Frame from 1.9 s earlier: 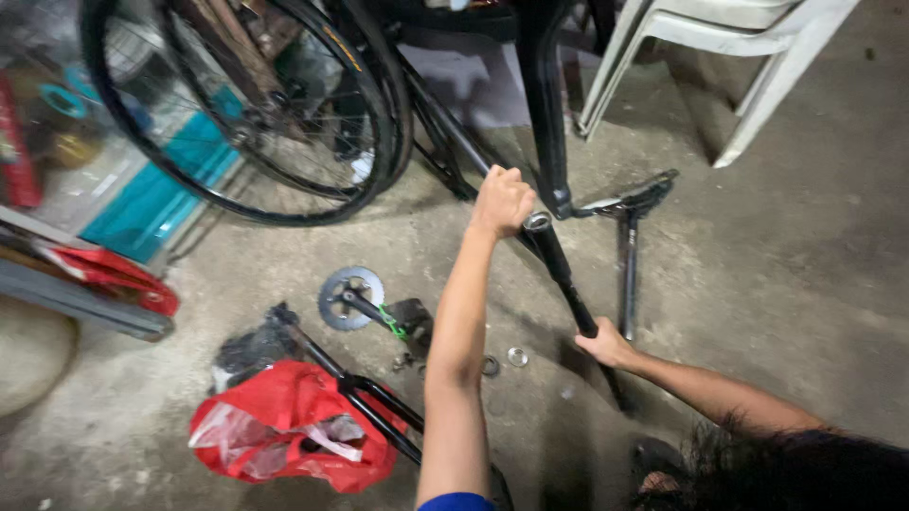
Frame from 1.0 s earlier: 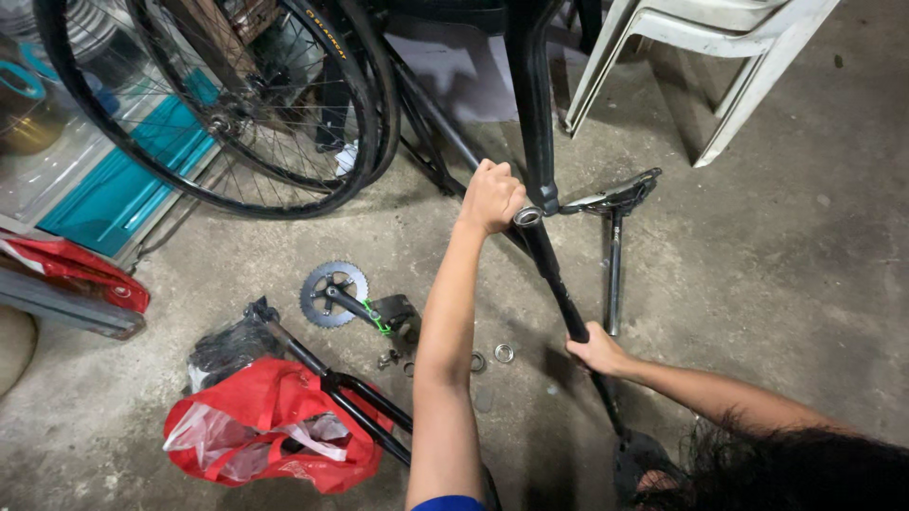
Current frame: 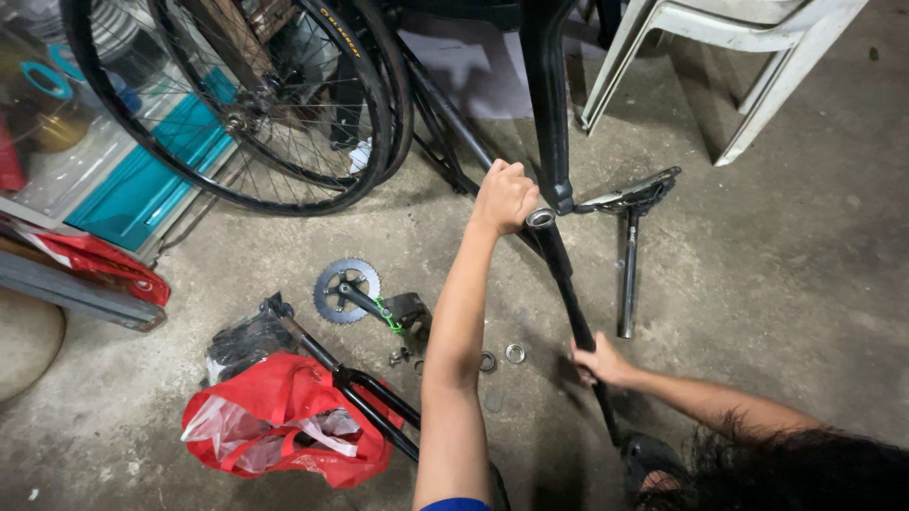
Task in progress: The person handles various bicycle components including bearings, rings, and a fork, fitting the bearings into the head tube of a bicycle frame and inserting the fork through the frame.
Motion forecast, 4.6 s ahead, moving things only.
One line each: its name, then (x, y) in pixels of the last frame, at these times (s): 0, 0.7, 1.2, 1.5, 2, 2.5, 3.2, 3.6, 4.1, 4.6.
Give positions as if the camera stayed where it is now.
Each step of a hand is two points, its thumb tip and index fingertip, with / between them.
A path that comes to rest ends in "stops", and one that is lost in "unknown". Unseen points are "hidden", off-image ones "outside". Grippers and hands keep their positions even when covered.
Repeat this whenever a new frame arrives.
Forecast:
straight black handlebar tube: (589, 358) (597, 368) (595, 356) (578, 333) (595, 335) (597, 360) (591, 346) (579, 321) (568, 313) (581, 330)
right hand: (569, 348)/(576, 352) (574, 361)/(580, 360) (572, 349)/(579, 349) (565, 328)/(572, 328) (566, 324)/(576, 327) (573, 354)/(583, 355) (573, 350)/(580, 349) (562, 326)/(567, 328) (560, 312)/(567, 317) (562, 324)/(573, 328)

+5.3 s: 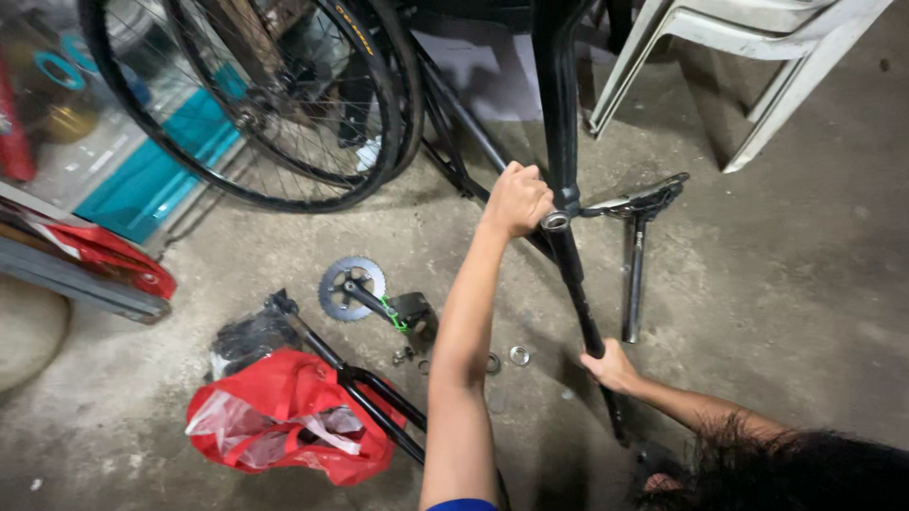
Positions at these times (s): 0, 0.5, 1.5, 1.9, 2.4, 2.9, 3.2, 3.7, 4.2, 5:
straight black handlebar tube: (598, 358) (588, 348) (582, 333) (605, 363) (591, 364) (589, 337) (600, 343) (590, 360) (578, 330) (579, 334)
right hand: (580, 355)/(587, 362) (572, 341)/(580, 349) (569, 332)/(579, 339) (574, 338)/(583, 344) (574, 357)/(584, 365) (574, 331)/(590, 336) (584, 345)/(600, 350) (572, 355)/(579, 361) (566, 329)/(571, 335) (567, 337)/(578, 347)

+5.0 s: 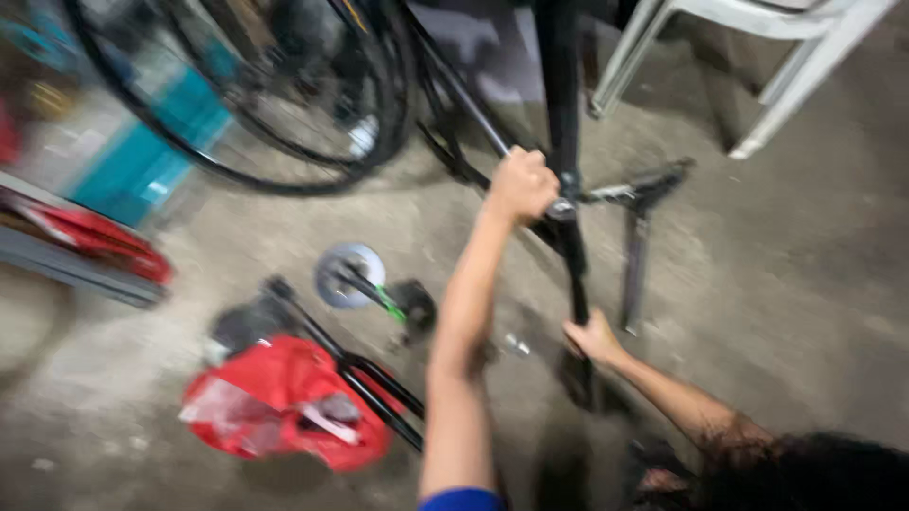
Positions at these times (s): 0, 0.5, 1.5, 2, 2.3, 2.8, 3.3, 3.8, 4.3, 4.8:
straight black handlebar tube: (582, 329) (585, 320) (607, 366) (585, 334) (579, 359) (586, 335) (575, 327) (599, 360) (602, 309) (576, 327)
silver headset cup: (561, 207) (556, 207) (551, 214) (547, 216) (551, 222) (564, 225) (547, 215) (558, 221) (431, 241) (431, 241)
left hand: (558, 202)/(548, 200) (560, 204)/(547, 201) (547, 193)/(537, 200) (549, 197)/(537, 201) (548, 199)/(537, 203) (539, 205)/(527, 203) (543, 202)/(530, 205) (550, 204)/(539, 210) (549, 205)/(547, 196) (559, 209)/(544, 209)
right hand: (570, 332)/(581, 342) (576, 323)/(586, 331) (580, 354)/(591, 360) (571, 327)/(579, 329) (567, 354)/(578, 360) (562, 327)/(573, 334) (561, 328)/(573, 339) (579, 353)/(588, 358) (560, 289)/(570, 288) (558, 316)/(565, 319)

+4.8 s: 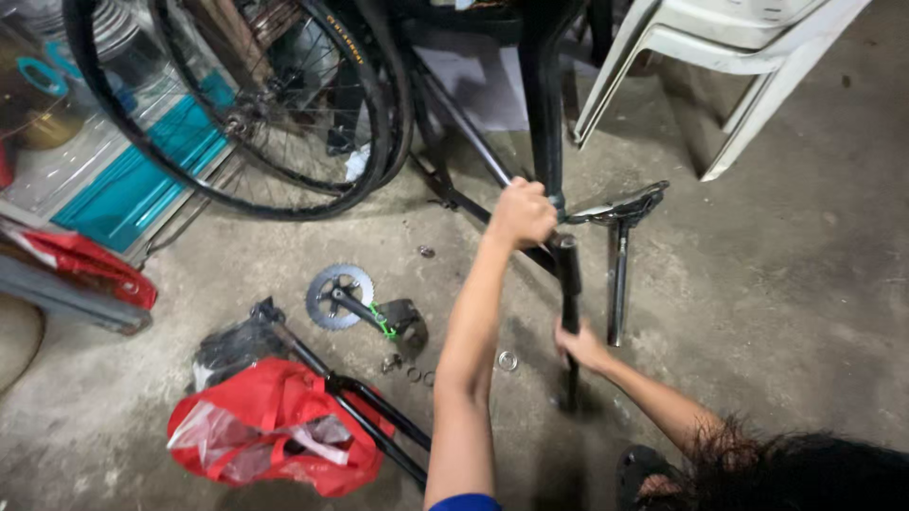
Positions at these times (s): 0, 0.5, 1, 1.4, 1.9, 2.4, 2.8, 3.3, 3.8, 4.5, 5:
straight black handlebar tube: (571, 338) (639, 352) (632, 363) (627, 369) (635, 342) (632, 332) stops
dark bearing ring: (484, 370) (484, 370) (484, 370) (484, 370) (484, 370) (516, 371) (543, 371) (543, 219) (549, 221) (547, 223) (509, 373)
left hand: (552, 224)/(537, 224) (543, 210)/(535, 214) (544, 209)/(539, 206) (538, 203)/(536, 192) (539, 204)/(537, 190) (541, 201)/(539, 186) (537, 202)/(536, 189) (534, 201)/(533, 191) (538, 202)/(537, 191) (539, 200)/(537, 188) (544, 204)/(542, 194)
right hand: (551, 329)/(558, 333) (632, 369)/(619, 357) (618, 352)/(614, 345) (596, 371)/(607, 347) (605, 331)/(606, 320) (487, 376)/(469, 348) (553, 391)/(531, 357) (545, 228)/(541, 211) (552, 232)/(549, 216) (550, 233)/(544, 212) (521, 390)/(499, 362)

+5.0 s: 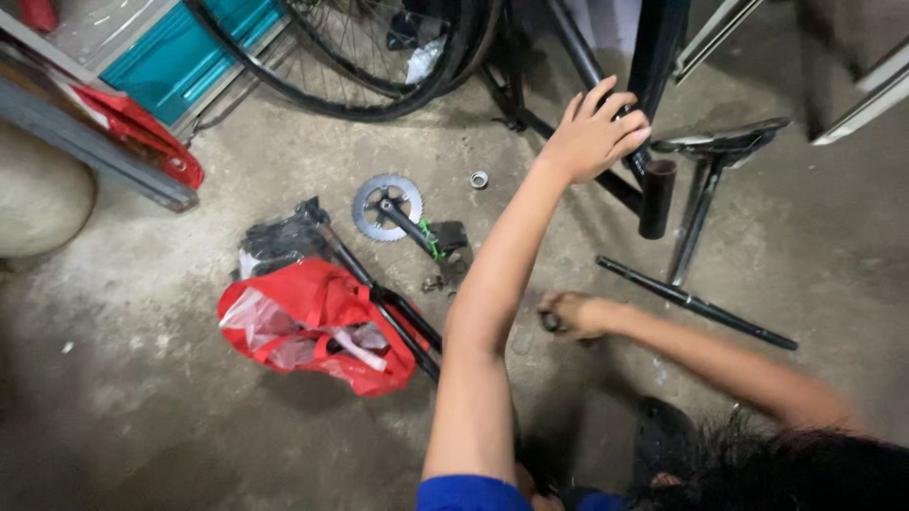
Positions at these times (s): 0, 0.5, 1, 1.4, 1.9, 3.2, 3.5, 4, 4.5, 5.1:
black bicycle frame: (589, 74) (590, 61) (583, 65) (582, 62) (583, 65) (584, 60) (589, 60) (668, 62) (666, 57) (597, 63)
dark bearing ring: (551, 321) hidden hidden hidden (514, 305) (514, 305) (514, 305) (514, 305) hidden hidden
dark bearing ring: hidden hidden (539, 291) (686, 208) (655, 154) (661, 157) (668, 156) (722, 161) (714, 158) (687, 160)
left hand: (641, 141)/(640, 128) (648, 133)/(645, 120) (643, 136)/(642, 123) (638, 138)/(638, 126) (637, 140)/(638, 127) (638, 137)/(641, 123) (635, 142)/(637, 130) (692, 139)/(695, 130) (683, 131)/(685, 126) (637, 138)/(639, 130)
right hand: (556, 340)/(537, 307) (486, 315)/(483, 307) (543, 276)/(532, 292) (667, 224)/(651, 214) (648, 172)/(653, 145) (646, 165)/(648, 145) (653, 168)/(644, 152) (712, 180)/(700, 153) (704, 172)/(694, 153) (689, 176)/(668, 156)

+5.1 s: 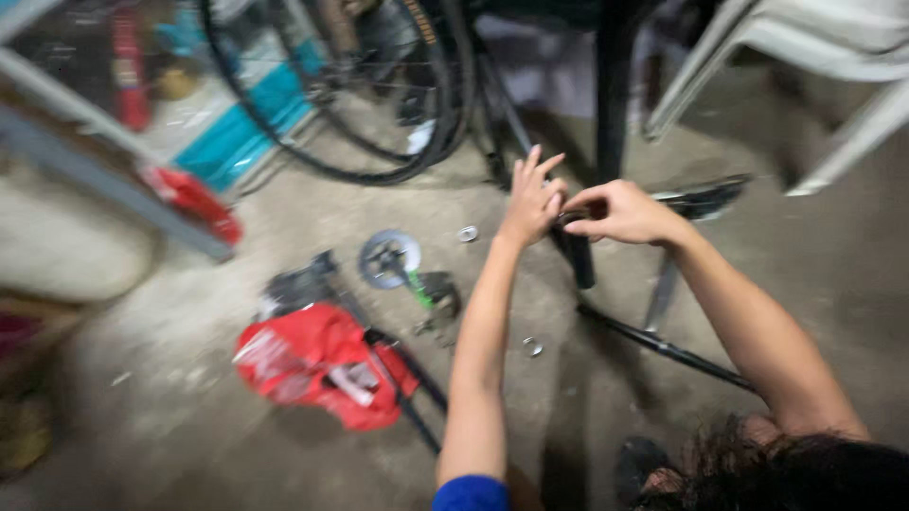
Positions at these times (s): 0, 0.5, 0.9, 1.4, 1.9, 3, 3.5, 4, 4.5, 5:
black bicycle frame: (520, 139) (514, 134) (531, 134) (576, 137) (571, 156) (584, 154) (585, 152) (581, 154) (579, 167) (579, 167)
dark bearing ring: (575, 217) (567, 219) (594, 222) (601, 223) (623, 220) (640, 226) (642, 228) (617, 295) (652, 270) (669, 241)
left hand: (561, 196)/(564, 189) (553, 198)/(556, 195) (549, 202)/(553, 203) (585, 186)/(586, 183) (530, 224)/(538, 206) (622, 226)/(608, 234) (621, 230)/(606, 225) (636, 243)/(601, 242) (543, 324)/(576, 344) (597, 308)/(609, 290)
right hand: (573, 230)/(565, 213) (574, 227)/(554, 222) (586, 241)/(585, 234) (592, 239)/(610, 226) (613, 196)/(596, 215) (630, 234)/(612, 232) (638, 213)/(623, 223) (616, 284)/(595, 276) (653, 254)/(630, 262) (677, 219)/(644, 226)

